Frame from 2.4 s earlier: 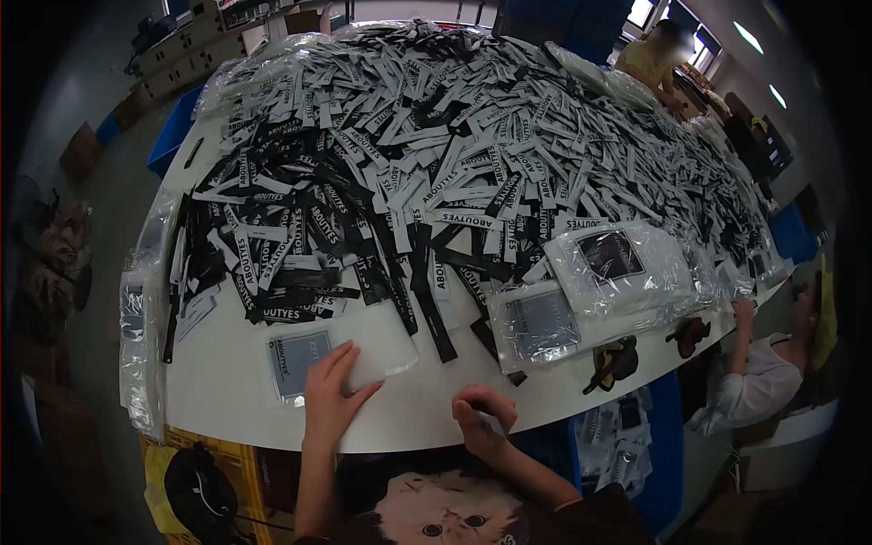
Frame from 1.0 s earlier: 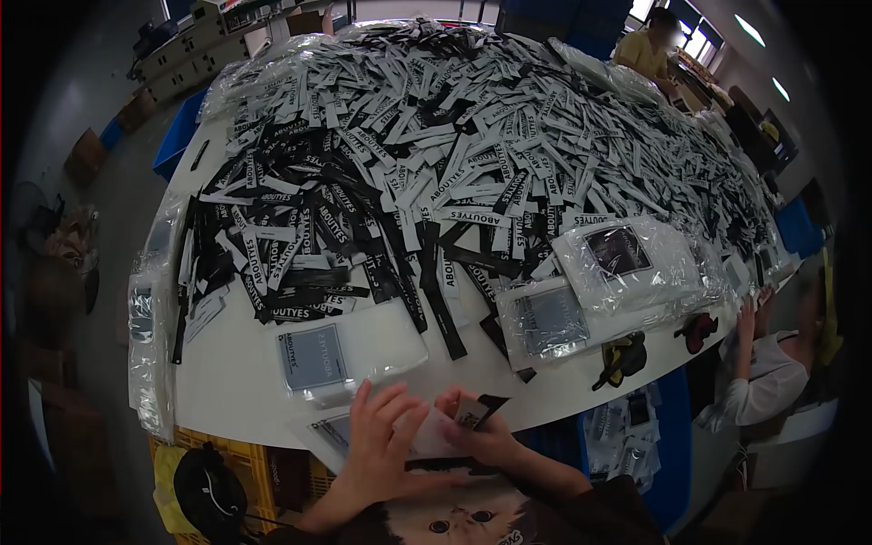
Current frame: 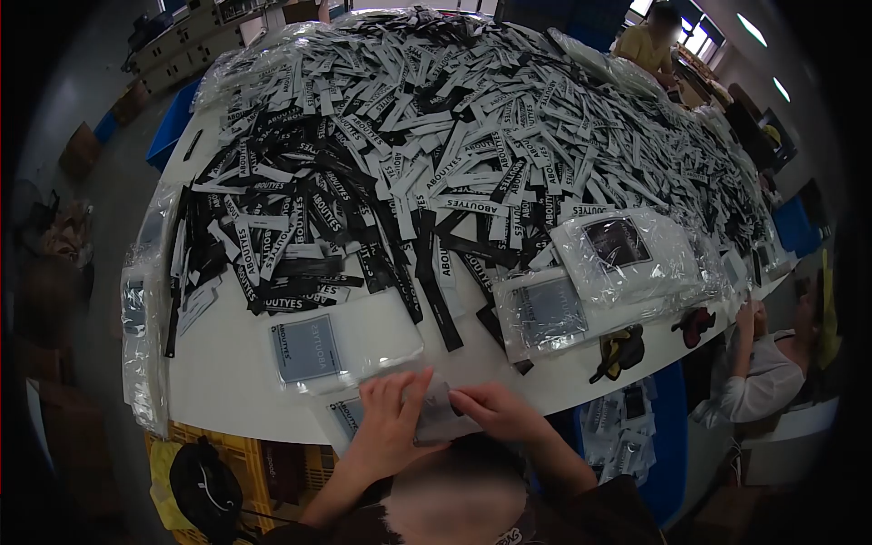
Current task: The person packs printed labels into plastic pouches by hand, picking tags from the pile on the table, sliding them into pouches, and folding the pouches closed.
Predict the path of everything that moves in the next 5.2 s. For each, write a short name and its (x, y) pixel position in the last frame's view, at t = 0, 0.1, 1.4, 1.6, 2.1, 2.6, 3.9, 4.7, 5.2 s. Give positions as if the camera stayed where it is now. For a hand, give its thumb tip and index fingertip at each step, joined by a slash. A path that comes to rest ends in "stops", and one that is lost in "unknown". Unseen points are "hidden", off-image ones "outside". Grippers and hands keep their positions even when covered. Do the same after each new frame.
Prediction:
frosted plastic pouch with grey panel: (345, 342) (345, 342) (345, 342) (345, 342) (345, 342) (344, 341) (377, 389) (377, 387) (404, 406)
pair of black and white printed labels: hidden hidden (491, 323) (479, 302) (451, 254) (513, 367) (434, 397) (448, 402) (510, 375)
left hand: (445, 442)/(429, 370) (446, 446)/(435, 377) (379, 377)/(359, 346) (378, 377)/(362, 348) unknown
right hand: (450, 399)/(451, 404) (450, 404)/(451, 410) (488, 340)/(492, 327) (487, 323)/(491, 318) (435, 261)/(456, 246) (478, 345)/(482, 339) (415, 403)/(426, 401) (428, 413)/(418, 383) (495, 370)/(483, 357)

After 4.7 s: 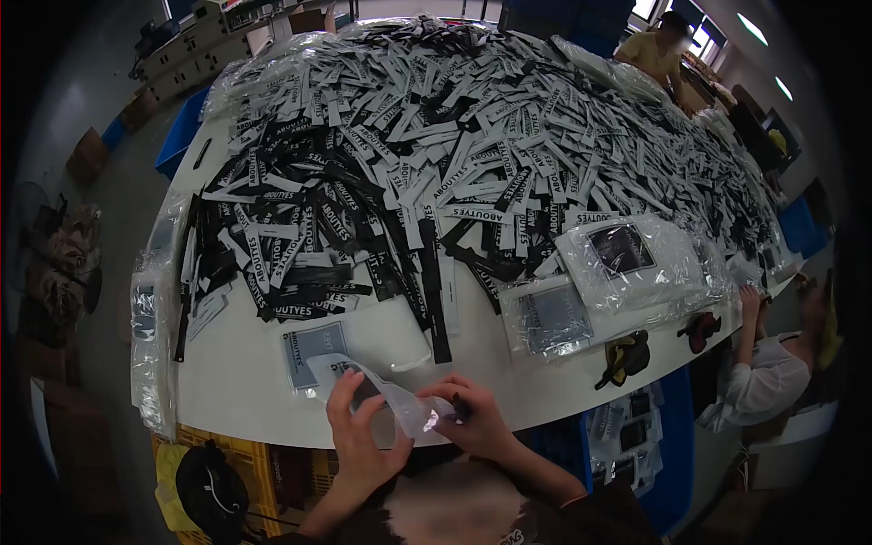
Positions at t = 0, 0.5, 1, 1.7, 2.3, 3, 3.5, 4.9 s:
frosted plastic pouch with grey panel: (384, 392) (410, 411) (414, 410) (434, 446) (436, 417) hidden hidden hidden
frosted plastic pouch with grey panel: (354, 345) (354, 345) (354, 345) (354, 345) (354, 345) (354, 345) (354, 345) (367, 365)
pair of black and white printed labels: (454, 407) (515, 381) (477, 394) (434, 448) (438, 428) hidden hidden hidden
pair of black and white printed labels: hidden hidden hidden hidden (443, 315) (443, 315) (456, 322) (505, 413)
left hand: (409, 421)/(378, 392) (447, 429)/(415, 366) (458, 427)/(416, 362) (434, 427)/(432, 419) (415, 405)/(423, 404) (387, 376)/(369, 348) (388, 378)/(372, 350) (396, 407)/(396, 377)
right hand: (434, 418)/(425, 388) (500, 376)/(489, 363) (459, 392)/(441, 371) (454, 437)/(445, 434) (443, 413)/(439, 409) (483, 360)/(484, 321) (453, 324)/(466, 301) (478, 390)/(474, 396)

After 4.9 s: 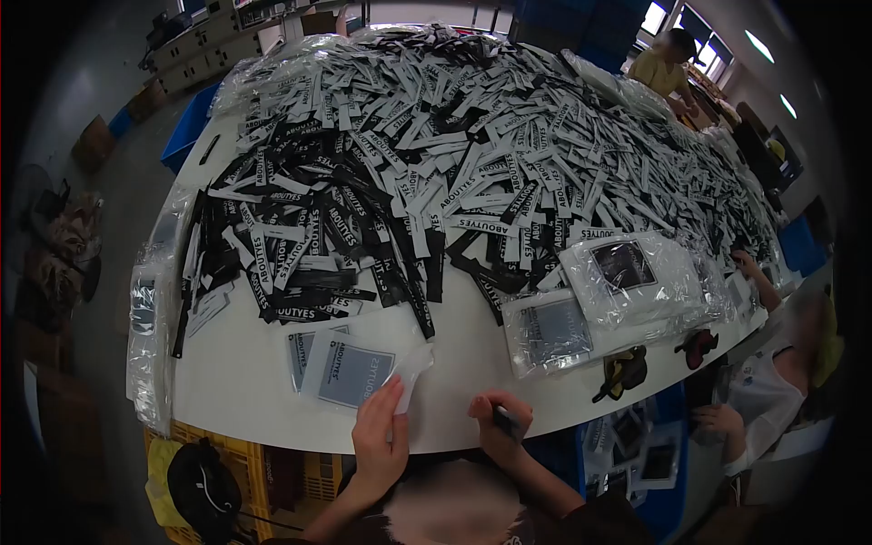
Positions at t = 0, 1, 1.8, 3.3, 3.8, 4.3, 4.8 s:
frosted plastic pouch with grey panel: (371, 371) (390, 413) (411, 423) (452, 427) hidden hidden hidden
pair of black and white printed labels: (505, 422) (427, 433) (516, 392) (452, 438) hidden hidden hidden
pair of black and white printed labels: hidden hidden hidden hidden hidden (457, 175) (455, 219)
left hand: (398, 414)/(399, 384) (425, 430)/(413, 415) (448, 441)/(418, 377) (432, 423)/(433, 413) (397, 381)/(382, 352) stops
right hand: (479, 399)/(475, 405) (440, 423)/(427, 386) (504, 387)/(490, 362) (459, 429)/(455, 418) (511, 368)/(507, 333) (459, 187)/(450, 177) (445, 240)/(432, 223)

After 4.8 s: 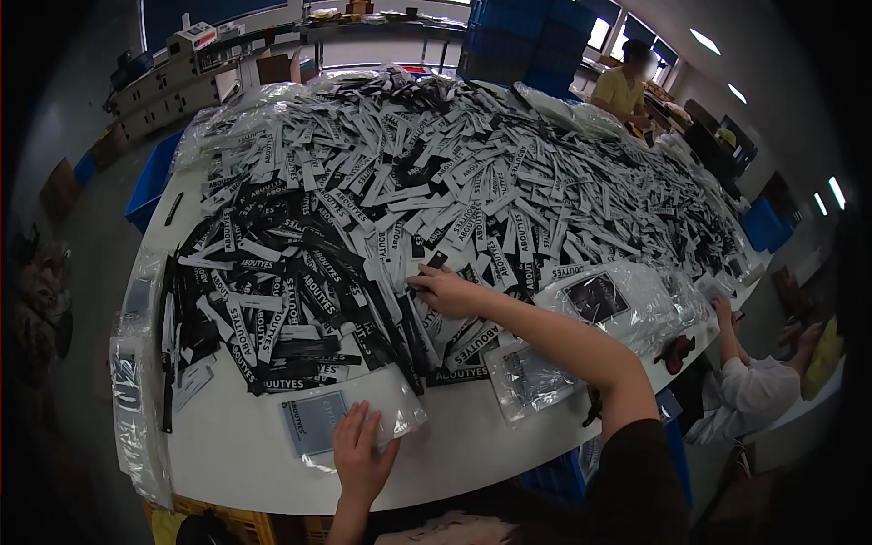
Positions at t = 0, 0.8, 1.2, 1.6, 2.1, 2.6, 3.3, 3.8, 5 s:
frosted plastic pouch with grey panel: (350, 414) (350, 414) (352, 413) (368, 433) (378, 467) (378, 470) (409, 471) (430, 473) (533, 464)
pair of black and white printed labels: (428, 275) (492, 418) (502, 456) (443, 439) (420, 484) (468, 458) (474, 445) hidden (538, 476)
left hand: (396, 442)/(378, 415) (390, 441)/(369, 413) (353, 434)/(351, 417) (418, 473)/(410, 444) (425, 478)/(416, 468) (436, 488)/(411, 458) (468, 487)/(431, 431) (413, 472)/(414, 464) (444, 469)/(437, 453)
right hand: (421, 297)/(406, 281) (466, 419)/(472, 409) (459, 439)/(458, 445) (427, 447)/(432, 448) (429, 477)/(414, 448) (444, 474)/(435, 455) (469, 435)/(457, 429) (461, 467)/(452, 461) (549, 464)/(538, 449)

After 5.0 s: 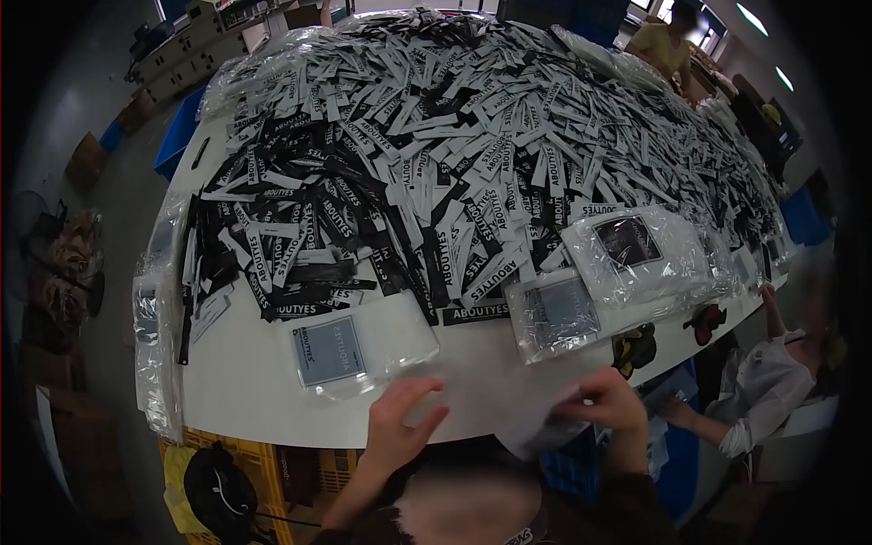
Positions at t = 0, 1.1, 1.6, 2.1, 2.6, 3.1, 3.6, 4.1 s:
frosted plastic pouch with grey panel: (364, 342) (364, 342) (364, 356) (389, 392) (380, 392) (420, 408) (420, 408) (422, 420)
pair of black and white printed labels: (482, 302) (565, 291) (505, 369) (435, 426) (439, 426) (491, 397) (516, 375) (456, 393)
left hand: (445, 406)/(439, 388) (397, 377)/(379, 341) (363, 388)/(358, 362) (420, 421)/(417, 401) (413, 425)/(405, 412) (458, 429)/(438, 375) (466, 429)/(421, 357) (407, 396)/(407, 395)
right hand: (559, 417)/(548, 398) (555, 279)/(558, 277) (483, 361)/(479, 379) (414, 427)/(424, 418) (433, 418)/(414, 387) (450, 406)/(448, 390) (518, 368)/(530, 313) (481, 373)/(474, 351)

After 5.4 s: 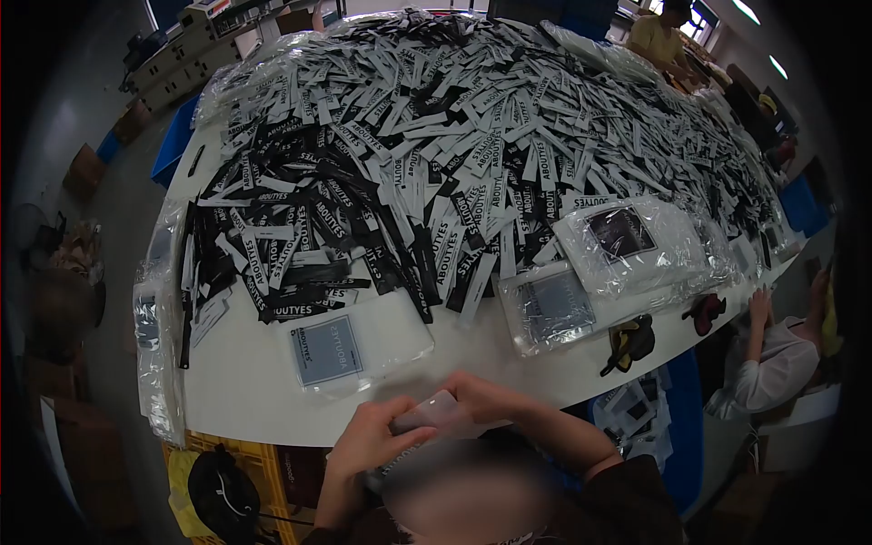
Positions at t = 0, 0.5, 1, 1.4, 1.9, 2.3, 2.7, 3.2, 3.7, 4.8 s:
frosted plastic pouch with grey panel: (420, 433) (416, 410) (448, 419) hidden hidden hidden hidden hidden hidden hidden
frosted plastic pouch with grey panel: (360, 341) (360, 341) (360, 341) (360, 341) (360, 341) (360, 341) (362, 343) (392, 394) (383, 374) (435, 394)
pair of black and white printed labels: hidden (417, 432) (447, 432) hidden hidden hidden hidden hidden hidden hidden
pair of black and white printed labels: hidden hidden (470, 283) (470, 283) (446, 283) (522, 384) (494, 382) (440, 392) (429, 393) (497, 375)
left hand: (426, 426)/(419, 417) (405, 391)/(408, 387) (427, 394)/(438, 398) (406, 368)/(390, 341) (402, 372)/(380, 335) (393, 375)/(374, 337) (370, 368)/(361, 343) (427, 425)/(410, 394) (418, 403)/(410, 386) (461, 428)/(426, 360)
right hand: (431, 421)/(430, 422) (433, 395)/(424, 395) (462, 419)/(456, 413) (544, 387)/(535, 354) (451, 291)/(444, 283) (472, 358)/(477, 353) (457, 374)/(456, 374) (414, 403)/(421, 395) (423, 400)/(423, 376) (514, 365)/(485, 349)

